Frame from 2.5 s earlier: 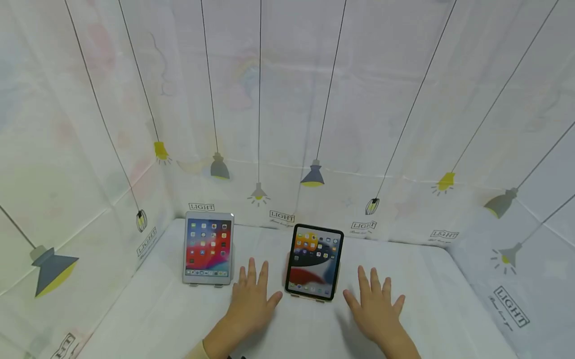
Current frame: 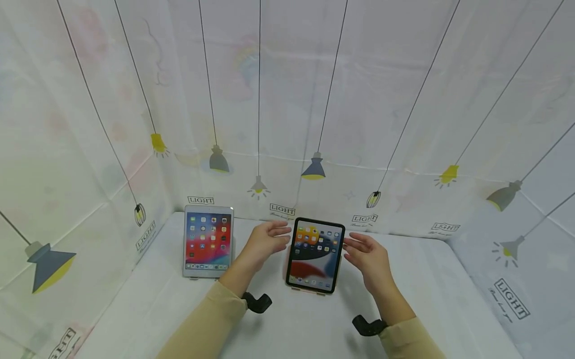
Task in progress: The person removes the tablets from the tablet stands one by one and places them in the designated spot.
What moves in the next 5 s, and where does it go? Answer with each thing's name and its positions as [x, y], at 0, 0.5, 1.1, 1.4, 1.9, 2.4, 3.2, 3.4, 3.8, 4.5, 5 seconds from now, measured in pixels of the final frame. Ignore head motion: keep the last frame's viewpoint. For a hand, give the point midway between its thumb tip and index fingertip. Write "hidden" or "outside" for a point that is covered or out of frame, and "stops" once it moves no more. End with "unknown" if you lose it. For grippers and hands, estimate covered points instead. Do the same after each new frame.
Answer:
black-framed tablet: [315, 255] [315, 255] [316, 256] [315, 257] [316, 257] [318, 259] [322, 277] [323, 281] [324, 293] [326, 310] [326, 319]
left hand: [296, 228] [300, 228] [302, 228] [303, 230] [303, 231] [303, 231] [307, 243] [308, 247] [309, 256] [311, 269] [311, 279]
right hand: [354, 238] [353, 236] [349, 236] [348, 238] [349, 240] [351, 240] [356, 251] [356, 255] [358, 264] [360, 278] [358, 287]

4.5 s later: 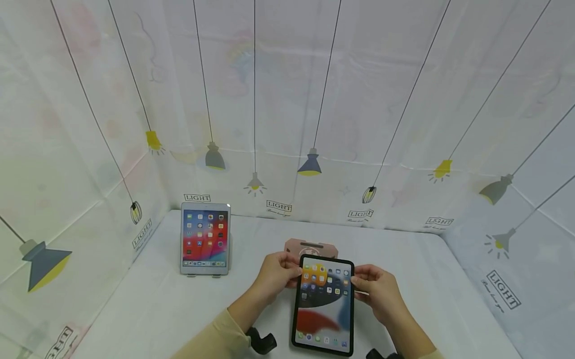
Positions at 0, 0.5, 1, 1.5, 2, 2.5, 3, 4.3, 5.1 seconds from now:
black-framed tablet: [323, 304] [322, 312] [320, 319] [325, 327] [326, 331] [326, 331] [325, 330] [311, 325] [311, 325]
left hand: [308, 264] [308, 274] [308, 284] [310, 294] [311, 301] [310, 305] [307, 307] [302, 303] [286, 284]
right hand: [356, 272] [355, 281] [354, 291] [356, 301] [358, 307] [360, 312] [359, 313] [363, 311] [350, 288]

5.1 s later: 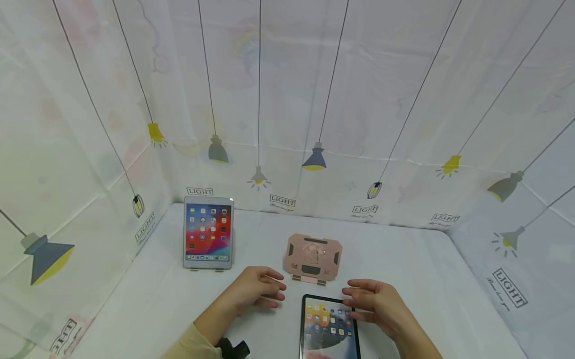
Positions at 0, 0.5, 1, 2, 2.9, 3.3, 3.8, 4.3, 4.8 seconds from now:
left hand: [290, 280] [275, 270] [258, 261] [225, 247] [193, 234] [186, 229] [186, 220] [188, 210] [190, 208]
right hand: [354, 285] [337, 271] [318, 259] [286, 242] [265, 232] [259, 229] [250, 220] [246, 215] [244, 215]

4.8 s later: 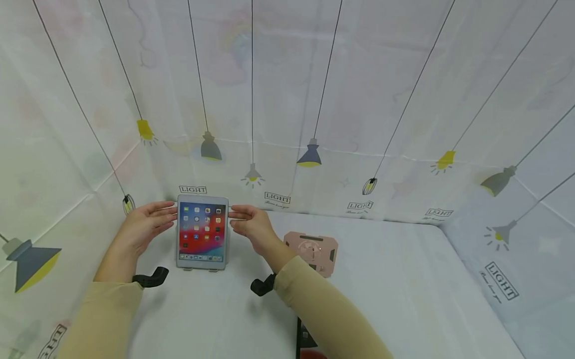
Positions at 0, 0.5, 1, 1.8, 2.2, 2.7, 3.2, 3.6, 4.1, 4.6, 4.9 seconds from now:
white-framed tablet: [202, 232] [201, 234] [199, 236] [205, 243] [209, 254] [213, 269] [218, 283] [221, 294] [219, 306] [216, 314] [215, 318]
left hand: [183, 207] [185, 210] [186, 212] [191, 215] [196, 223] [202, 235] [208, 246] [211, 257] [211, 267] [209, 277] [208, 281]
right hand: [239, 213] [235, 215] [232, 216] [239, 219] [244, 227] [249, 238] [256, 249] [259, 259] [257, 272] [254, 280] [254, 283]

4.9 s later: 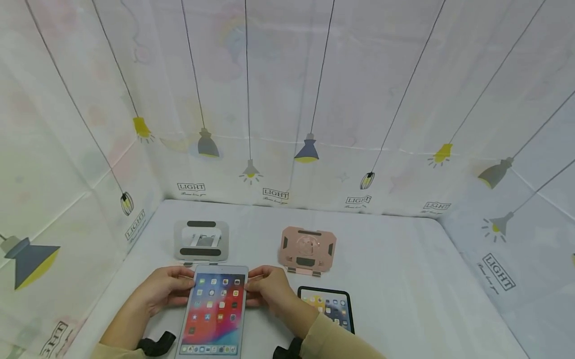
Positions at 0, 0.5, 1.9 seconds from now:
right hand: [253, 278] [257, 282] [265, 274]

